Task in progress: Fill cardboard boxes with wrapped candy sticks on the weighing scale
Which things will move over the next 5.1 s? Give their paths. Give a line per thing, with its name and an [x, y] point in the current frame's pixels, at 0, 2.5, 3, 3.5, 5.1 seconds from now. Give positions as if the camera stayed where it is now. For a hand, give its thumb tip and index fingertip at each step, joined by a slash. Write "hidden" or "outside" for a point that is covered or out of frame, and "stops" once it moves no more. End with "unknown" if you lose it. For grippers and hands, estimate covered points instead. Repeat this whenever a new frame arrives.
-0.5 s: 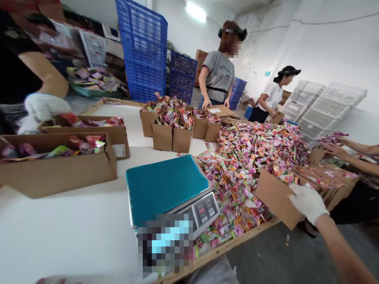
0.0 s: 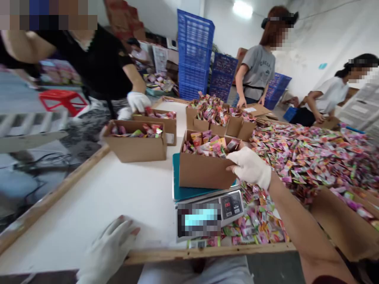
cardboard box of candy sticks: [346, 222] [346, 222] [346, 222] [346, 222] [213, 160]
handful of wrapped candy sticks: hidden [263, 200] [233, 257] [233, 252] hidden
right hand: [228, 169]/[229, 168] [253, 213]/[254, 214] [233, 274]/[242, 261] [235, 270]/[242, 255] [238, 162]/[234, 159]

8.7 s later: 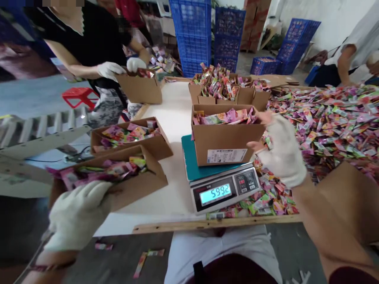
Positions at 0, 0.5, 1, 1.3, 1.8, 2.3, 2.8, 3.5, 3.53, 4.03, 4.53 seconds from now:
cardboard box of candy sticks: [110, 180] [131, 144] [128, 141] stops
handful of wrapped candy sticks: hidden hidden hidden [218, 127] [277, 67] hidden hidden hidden hidden hidden hidden
handful of wrapped candy sticks: hidden hidden hidden hidden hidden hidden hidden [241, 124] [240, 124] [288, 78] hidden
left hand: [110, 198]/[109, 194] [140, 153]/[132, 147] [209, 138]/[211, 116] [209, 149]/[219, 140] [203, 146]/[199, 121] [183, 147]/[181, 128] [225, 145]/[229, 141] [227, 130]/[229, 131] [227, 131]/[229, 132] [242, 101]/[231, 104] [254, 96]/[249, 97]
right hand: [251, 143]/[254, 118] [272, 188]/[276, 176] [278, 154]/[280, 140] [229, 137]/[222, 121] [285, 81]/[277, 80] [302, 138]/[304, 128] [253, 151]/[251, 145] [300, 143]/[300, 136] [296, 147]/[295, 140] [273, 176]/[271, 175] [272, 177]/[270, 175]

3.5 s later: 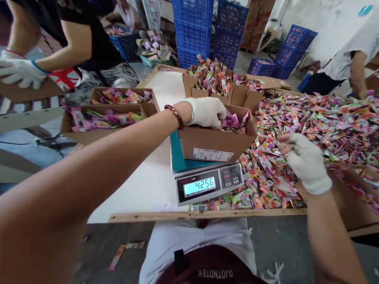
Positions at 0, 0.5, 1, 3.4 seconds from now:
handful of wrapped candy sticks: [229, 121] [275, 79] hidden hidden
left hand: [215, 126]/[218, 127] [231, 96]/[221, 99] [243, 94]/[239, 95] [177, 99]/[175, 84]
right hand: [278, 147]/[279, 141] [257, 174]/[256, 174] [257, 176]/[255, 174] [252, 181]/[262, 167]

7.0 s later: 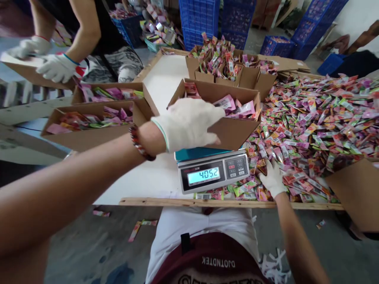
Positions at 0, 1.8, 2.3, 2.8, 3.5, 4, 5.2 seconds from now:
cardboard box of candy sticks: [216, 118] [96, 80] stops
cardboard box of candy sticks: [356, 193] [216, 112] [225, 114] [225, 114] [225, 114] [225, 114] [214, 112]
right hand: [261, 171]/[267, 160] [233, 118]/[236, 97] [259, 164]/[263, 155] [263, 165]/[262, 157] [285, 103]/[285, 101] [282, 154]/[278, 147] [324, 158]/[339, 147]

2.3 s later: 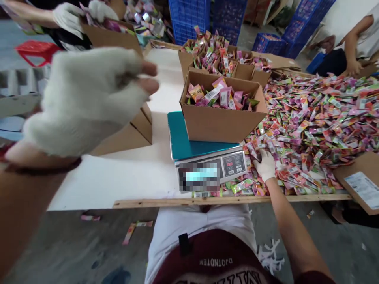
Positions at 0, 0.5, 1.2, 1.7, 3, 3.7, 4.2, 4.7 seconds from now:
cardboard box of candy sticks: [223, 109] [223, 109] [223, 109] [223, 109] [212, 109] hidden hidden [56, 113]
labeled cardboard box of candy sticks: [361, 183] [361, 183] [361, 183] [361, 183] [361, 183] [378, 184] [345, 152] [224, 111]
right hand: [254, 160]/[259, 151] [259, 161]/[257, 154] [283, 100]/[283, 98] [277, 150]/[273, 143] [316, 152]/[328, 142] [371, 173]/outside [358, 151]/[354, 142] [226, 115]/[226, 100]

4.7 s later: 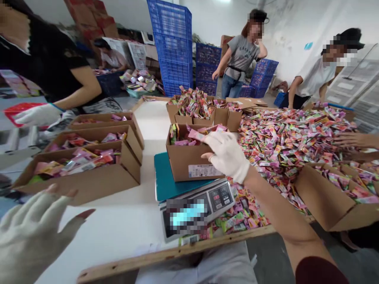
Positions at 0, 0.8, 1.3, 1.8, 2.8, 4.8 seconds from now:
handful of wrapped candy sticks: hidden hidden [214, 134] [240, 106] hidden hidden
right hand: [203, 154]/[202, 143] [253, 194]/[248, 185] stops

